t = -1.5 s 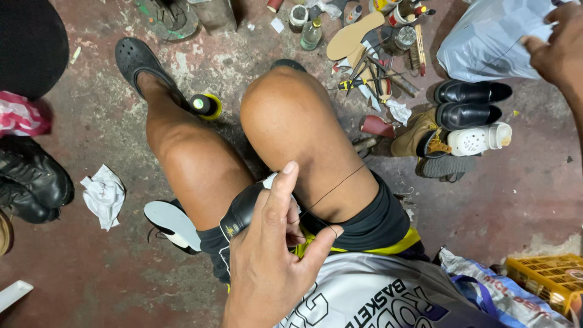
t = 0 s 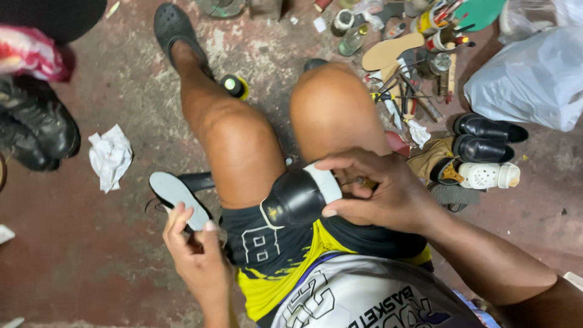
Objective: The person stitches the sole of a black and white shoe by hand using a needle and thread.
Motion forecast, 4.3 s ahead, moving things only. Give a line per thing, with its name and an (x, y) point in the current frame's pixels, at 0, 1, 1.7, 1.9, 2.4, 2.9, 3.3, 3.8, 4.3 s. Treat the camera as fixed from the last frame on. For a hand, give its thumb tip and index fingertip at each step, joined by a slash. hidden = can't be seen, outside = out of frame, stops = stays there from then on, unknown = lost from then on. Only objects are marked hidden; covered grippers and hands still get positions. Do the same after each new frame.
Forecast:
black and white sneaker: (299, 196) (292, 205) (299, 225) (299, 222) (284, 196) (273, 199) (272, 196) (277, 197) (287, 201)
wooden-handled stitching awl: (361, 183) (389, 184) (375, 175) (381, 163) (435, 145) (299, 234) (298, 232) (309, 230) (334, 223)
black stitching thread: (221, 230) (237, 203) (391, 148) (344, 176) (361, 169) (379, 162) stops
left hand: (208, 234)/(194, 222) (269, 229)/(271, 224) (295, 244)/(284, 231) (289, 241)/(283, 230) (260, 224)/(263, 190) (237, 245)/(245, 203) (244, 247)/(248, 207) (257, 246)/(257, 205) (298, 251)/(284, 213)
right hand: (333, 214)/(321, 168) (366, 199)/(372, 192) (359, 183)/(369, 199) (368, 166)/(376, 184) (443, 142)/(410, 138) (327, 236)/(304, 227) (320, 235)/(296, 227) (338, 232)/(311, 226) (366, 226)/(341, 218)

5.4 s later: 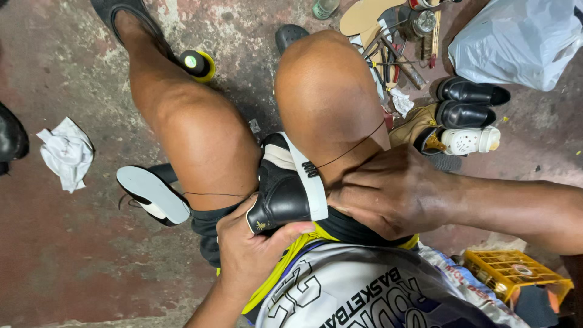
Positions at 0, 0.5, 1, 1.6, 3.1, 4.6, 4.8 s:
black and white sneaker: (287, 187) (285, 190) (282, 196) (321, 178) (293, 191) (298, 191) (289, 193)
wooden-handled stitching awl: hidden hidden hidden (408, 153) (345, 186) (368, 170) (357, 175)
left hand: (313, 223)/(293, 206) (308, 221)/(290, 203) (301, 230)/(283, 203) (265, 261)/(236, 220) (294, 209)/(294, 215) (252, 252)/(254, 233) (299, 250)/(275, 218)
right hand: (350, 206)/(335, 197) (338, 207)/(340, 207) (329, 206)/(323, 202) (390, 169)/(388, 171) (351, 194)/(351, 189) (360, 189)/(344, 175) (356, 191)/(351, 180)

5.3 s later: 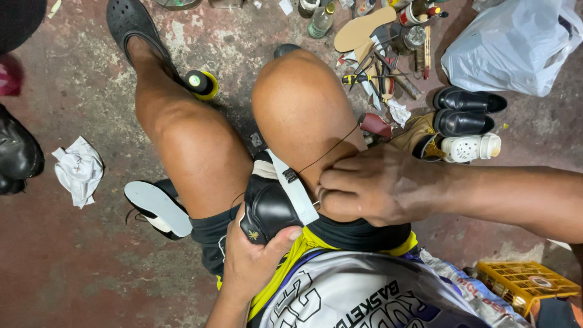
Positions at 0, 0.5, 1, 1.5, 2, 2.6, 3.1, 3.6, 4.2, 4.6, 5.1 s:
black and white sneaker: (276, 199) (270, 203) (291, 205) (294, 201) (290, 203) (293, 205) (292, 203) (289, 211) (286, 206) stops
wooden-handled stitching awl: (318, 201) (313, 199) (349, 185) (377, 161) (366, 159) (344, 185) hidden hidden hidden (328, 196) (326, 192)
black stitching thread: (330, 150) (330, 150) (330, 150) (342, 156) (326, 165) (343, 150) (341, 154) (334, 160) (330, 160) (334, 160) (331, 152)
left hand: (299, 227)/(283, 202) (283, 238)/(270, 212) (199, 272)/(181, 255) (284, 241)/(275, 219) (263, 243)/(270, 229) (244, 229)/(259, 223) (286, 222)/(290, 228) (291, 230)/(291, 234) (277, 224)/(283, 220) (265, 215)/(273, 218) (274, 218)/(281, 208)
right hand: (352, 204)/(335, 199) (323, 209)/(323, 198) (352, 195)/(342, 183) (368, 168)/(360, 165) (360, 170)/(351, 164) (347, 196)/(340, 190) (343, 201)/(341, 198) (345, 202)/(332, 201) (332, 223)/(327, 194) (329, 221)/(346, 186) (334, 211)/(350, 185)

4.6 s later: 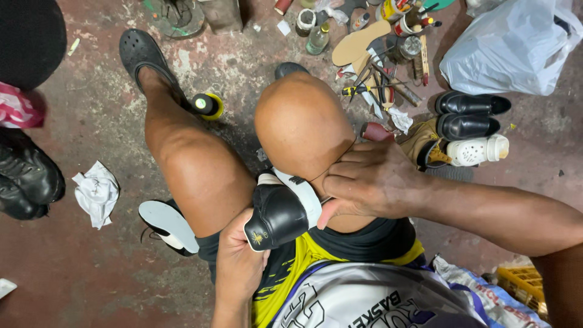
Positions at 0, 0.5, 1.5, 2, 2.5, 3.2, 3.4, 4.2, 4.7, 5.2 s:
black and white sneaker: (281, 210) (283, 209) (303, 188) stops
wooden-handled stitching awl: (326, 200) (324, 196) (369, 180) (375, 141) (358, 194) (329, 208) (321, 211) (310, 209) (327, 223) (343, 235)
black stitching thread: (332, 164) (327, 157) (326, 163) (328, 158) (334, 158) (333, 154) (333, 152) (356, 145) (340, 185) (356, 169)
left hand: (268, 220)/(277, 223) (276, 223)/(283, 213) (342, 215)/(328, 200) (273, 217)/(263, 186) (260, 217)/(257, 191) (255, 210)/(259, 194) (252, 209)/(256, 192) (357, 245)/(294, 162) (361, 252)/(298, 167) (333, 252)/(301, 197)
right hand: (328, 223)/(344, 188) (333, 214)/(347, 188) (347, 209)/(389, 173) (361, 146)/(366, 139) (350, 185)/(346, 168) (354, 195)/(339, 183) (320, 216)/(314, 205) (332, 213)/(332, 203) (498, 68)/(497, 62) (364, 215)/(340, 196)

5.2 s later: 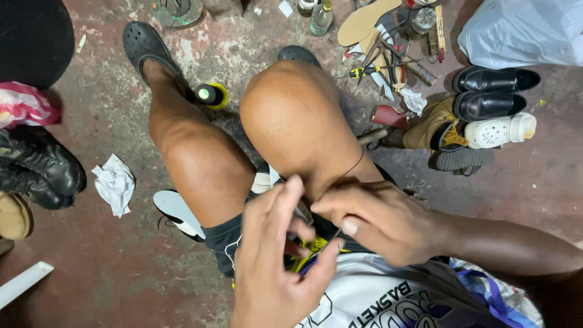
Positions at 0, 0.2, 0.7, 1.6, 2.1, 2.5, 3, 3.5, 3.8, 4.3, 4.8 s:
black and white sneaker: (264, 185) (264, 185) (266, 204) (275, 208) (271, 213) (271, 216) (280, 220) (270, 212) (264, 203) (257, 192) (251, 195)
wooden-handled stitching awl: (337, 234) (372, 180) (334, 183) (350, 191) (323, 196) (341, 185) (339, 160) (335, 155) (375, 165) (289, 244) (282, 245)
black stitching thread: (351, 167) (325, 188) (362, 148) (337, 177) (337, 180) (338, 183) (352, 146) (347, 136) (326, 178) (317, 169) (317, 169)
left hand: (322, 253)/(286, 200) (223, 252)/(232, 245) (243, 241)/(236, 269) (269, 232)/(262, 239) (262, 232)/(254, 250) (271, 240)/(261, 241) (278, 250)/(256, 257) (271, 254)/(274, 229) (250, 234)/(257, 207) (232, 264)/(239, 206) (236, 264)/(240, 214)
right hand: (360, 213)/(335, 194) (369, 199)/(335, 156) (306, 221)/(290, 181) (332, 226)/(312, 150) (326, 217)/(321, 193) (343, 168)/(347, 183) (321, 173)/(339, 187) (322, 161)/(332, 178) (372, 149)/(348, 158) (323, 245)/(297, 239) (316, 245)/(285, 241)

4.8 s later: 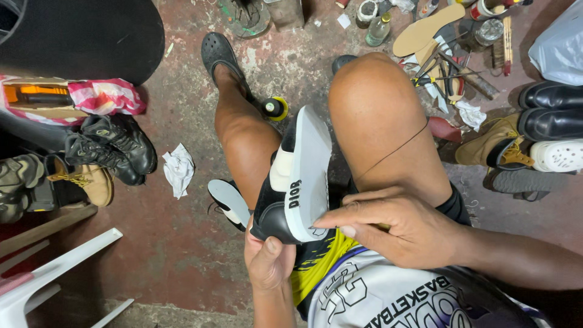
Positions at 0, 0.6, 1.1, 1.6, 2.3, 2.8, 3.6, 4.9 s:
black and white sneaker: (293, 180) (310, 194) (315, 197) (321, 193) (323, 195) (323, 192) (433, 240) (329, 195)
wooden-handled stitching awl: (317, 227) (349, 218) (357, 217) hidden hidden (385, 203) hidden (416, 190)
left hand: (273, 240)/(280, 200) (335, 242)/(323, 219) (341, 247)/(329, 219) (344, 245)/(338, 221) (348, 240)/(339, 219) (344, 235)/(336, 218) (260, 239)/(254, 233) (318, 228)/(325, 219)
right hand: (349, 231)/(321, 224) (379, 217)/(355, 214) (378, 216)/(368, 216) (385, 227)/(363, 216) (371, 221)/(373, 216) (377, 214)/(376, 212) (551, 166)/(529, 172) (398, 206)/(392, 206)

